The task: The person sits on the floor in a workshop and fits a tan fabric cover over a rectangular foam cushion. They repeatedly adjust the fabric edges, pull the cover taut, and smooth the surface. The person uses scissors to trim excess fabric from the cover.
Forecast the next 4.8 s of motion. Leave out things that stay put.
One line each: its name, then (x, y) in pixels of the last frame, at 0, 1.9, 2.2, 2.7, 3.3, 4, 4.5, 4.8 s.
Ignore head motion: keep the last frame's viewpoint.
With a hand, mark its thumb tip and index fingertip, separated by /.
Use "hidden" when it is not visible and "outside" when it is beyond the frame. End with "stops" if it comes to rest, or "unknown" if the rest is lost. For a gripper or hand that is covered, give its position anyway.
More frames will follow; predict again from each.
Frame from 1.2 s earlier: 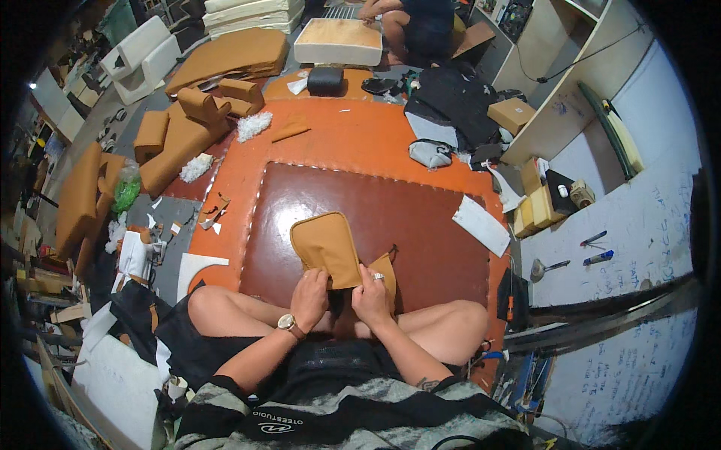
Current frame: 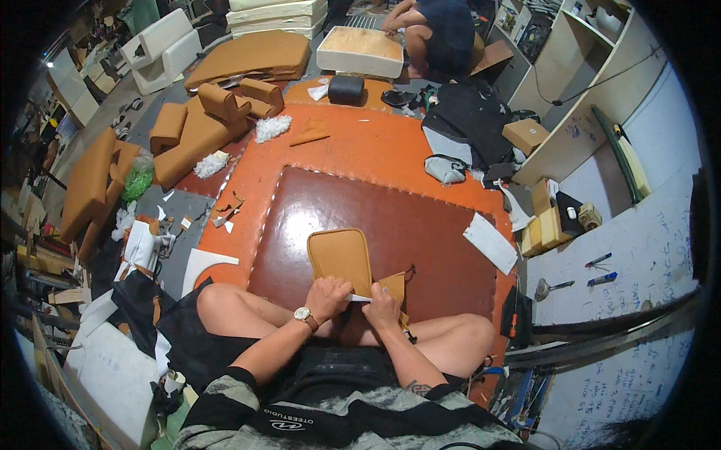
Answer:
foam cushion with tan fabric cover: (342, 263) (328, 276) (324, 247) (362, 235) (350, 239) (351, 253) (360, 219) (361, 244)
left hand: (346, 293)/(343, 292) (321, 269)/(318, 270) (275, 251)/(289, 244) (312, 255)/(315, 237) (327, 273)/(326, 271) (322, 225)/(308, 222) (338, 253)/(341, 232) (325, 282)/(335, 264)
right hand: (369, 300)/(374, 293) (342, 294)/(339, 287) (403, 253)/(401, 250) (386, 257)/(379, 254) (351, 284)/(357, 273) (347, 299)/(355, 291) (379, 280)/(379, 277) (360, 287)/(378, 253)

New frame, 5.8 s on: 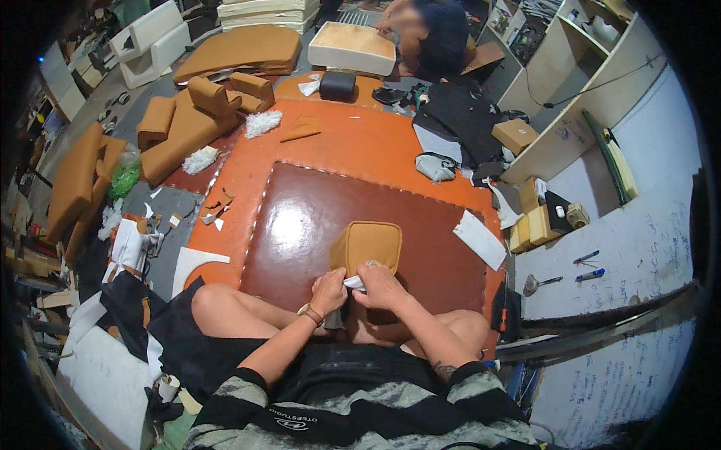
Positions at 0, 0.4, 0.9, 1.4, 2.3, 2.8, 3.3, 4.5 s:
foam cushion with tan fabric cover: (367, 251) (371, 249) (370, 245) (353, 241) (356, 249) (361, 247) (363, 249) (374, 250)
left hand: (341, 282)/(343, 278) (357, 290)/(346, 281) (351, 283)/(346, 281) (329, 275)/(328, 268) (338, 269)/(341, 235) (328, 284)/(326, 267) (331, 287)/(332, 264) (353, 285)/(348, 276)
right hand: (360, 287)/(363, 277) (368, 286)/(367, 278) (365, 279)/(368, 276) (374, 273)/(377, 262) (367, 292)/(376, 286) (355, 282)/(351, 272) (356, 284)/(355, 279) (368, 283)/(370, 280)

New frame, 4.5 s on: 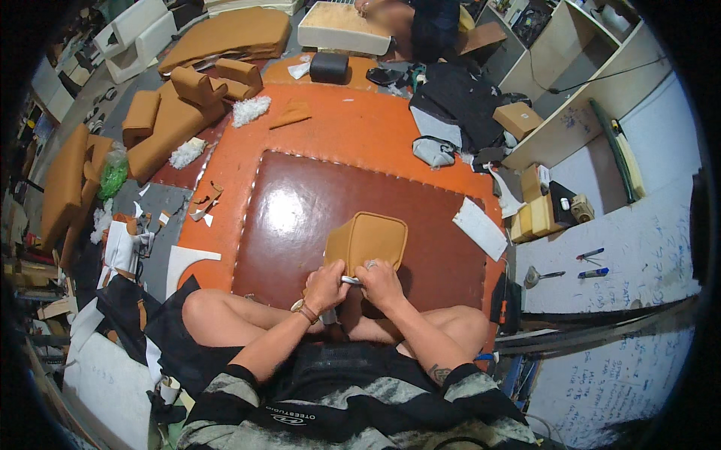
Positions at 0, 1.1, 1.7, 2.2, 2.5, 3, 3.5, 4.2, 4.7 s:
foam cushion with tan fabric cover: (368, 244) (373, 295) (377, 283) (371, 294) (377, 299) (387, 295) (356, 288) (316, 310) (296, 324)
left hand: (347, 281)/(341, 272) (445, 346)/(449, 348) (422, 357)/(425, 352) (413, 375)/(413, 368) (415, 370)/(419, 363) (294, 234)/(297, 221) (291, 300)/(321, 263) (289, 328)/(285, 285) (273, 357)/(281, 334)
right hand: (363, 279)/(364, 277) (434, 326)/(456, 338) (409, 337)/(414, 334) (496, 329)/(495, 280) (430, 341)/(441, 313) (451, 311)/(457, 301) (429, 240)/(426, 220) (290, 387)/(338, 318) (353, 371)/(347, 353)

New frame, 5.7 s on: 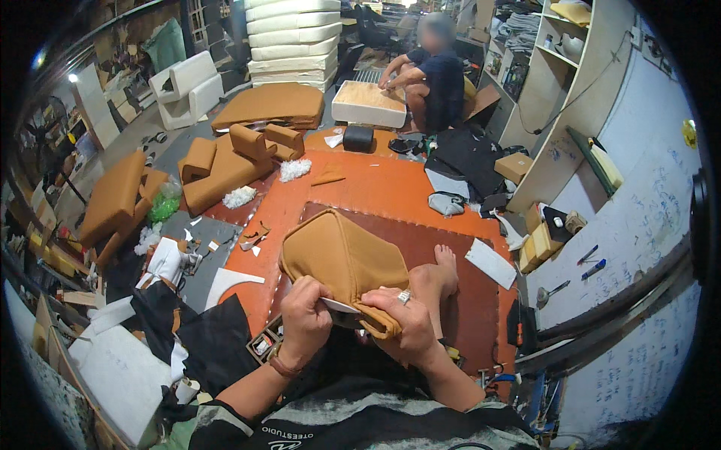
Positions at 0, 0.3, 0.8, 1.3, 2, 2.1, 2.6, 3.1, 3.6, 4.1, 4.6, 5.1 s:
foam cushion with tan fabric cover: (342, 263) (344, 268) (342, 269) (345, 277) (341, 279) (340, 277) (345, 300) (350, 301) (349, 299) (352, 300) (376, 282) (399, 281)
left hand: (319, 302)/(325, 297) (323, 316)/(326, 307) (334, 326)/(332, 314) (329, 323)/(325, 324) (362, 319)/(360, 311) (365, 314)/(364, 304) (306, 257)/(316, 258) (341, 245)/(359, 248) (308, 228)/(341, 238) (281, 262)/(319, 259) (306, 258)/(333, 255) (327, 261)/(332, 257)
right hand: (367, 323)/(367, 300) (363, 320)/(358, 299) (362, 325)/(364, 304) (359, 332)/(371, 322) (379, 311)/(384, 283) (379, 308)/(384, 281) (377, 325)/(387, 300) (386, 327)/(398, 302) (389, 316)/(399, 298) (393, 315)/(402, 293) (426, 289)/(433, 278) (462, 295)/(461, 290)

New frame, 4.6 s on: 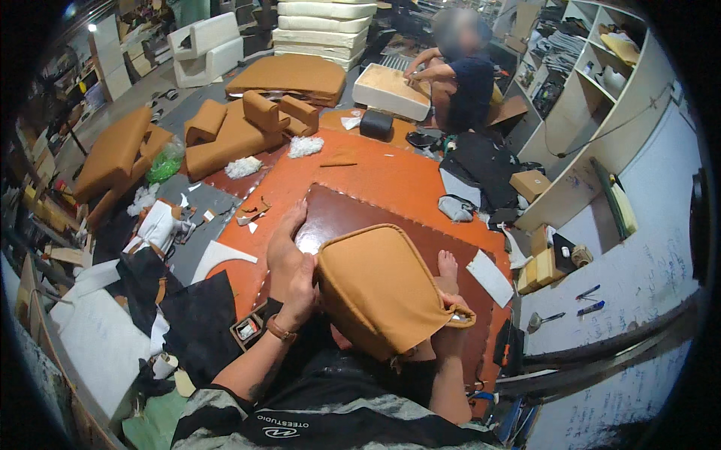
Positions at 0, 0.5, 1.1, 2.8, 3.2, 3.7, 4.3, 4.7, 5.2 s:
foam cushion with tan fabric cover: (380, 289) (400, 286) (389, 251) (391, 262) (392, 258) (397, 265) (402, 266) (405, 276) (394, 300)
left hand: (309, 254)/(337, 251) (329, 255)/(334, 249) (327, 235)/(339, 237) (371, 306)/(372, 296) (384, 300)/(376, 286) (374, 306)/(376, 286) (386, 281)/(389, 280) (406, 314)/(412, 304) (427, 349)/(426, 337)
right hand: (431, 304)/(439, 293) (461, 310)/(460, 304) (460, 281)/(442, 276) (406, 309)/(396, 297) (414, 294)/(406, 284) (420, 310)/(411, 295) (399, 307)/(416, 286) (418, 338)/(437, 309) (427, 348)/(446, 344)

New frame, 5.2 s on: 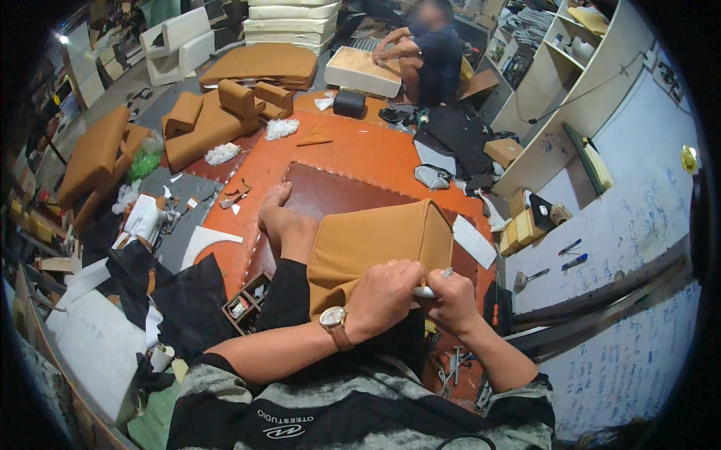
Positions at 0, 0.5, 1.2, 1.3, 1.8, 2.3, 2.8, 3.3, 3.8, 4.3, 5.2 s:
foam cushion with tan fabric cover: (377, 250) (390, 225) (384, 235) (387, 238) (387, 242) (398, 264) (387, 269) (394, 247) (339, 256) (341, 259) (349, 233)
left hand: (415, 296)/(412, 281) (372, 271)/(365, 267) (368, 282)/(378, 263) (367, 281)/(372, 266) (409, 310)/(411, 300) (382, 284)/(383, 277) (328, 242)/(320, 226) (370, 223)/(375, 205) (290, 200)/(300, 198) (300, 207)/(307, 207) (270, 188)/(288, 188)
right hand: (415, 298)/(433, 291) (393, 268)/(400, 265) (374, 316)/(393, 278) (381, 317)/(402, 277) (398, 273)/(407, 242) (436, 304)/(441, 274) (419, 336)/(434, 300) (385, 305)/(405, 265) (275, 325)/(285, 283) (376, 256)/(338, 255) (303, 251)/(300, 240)

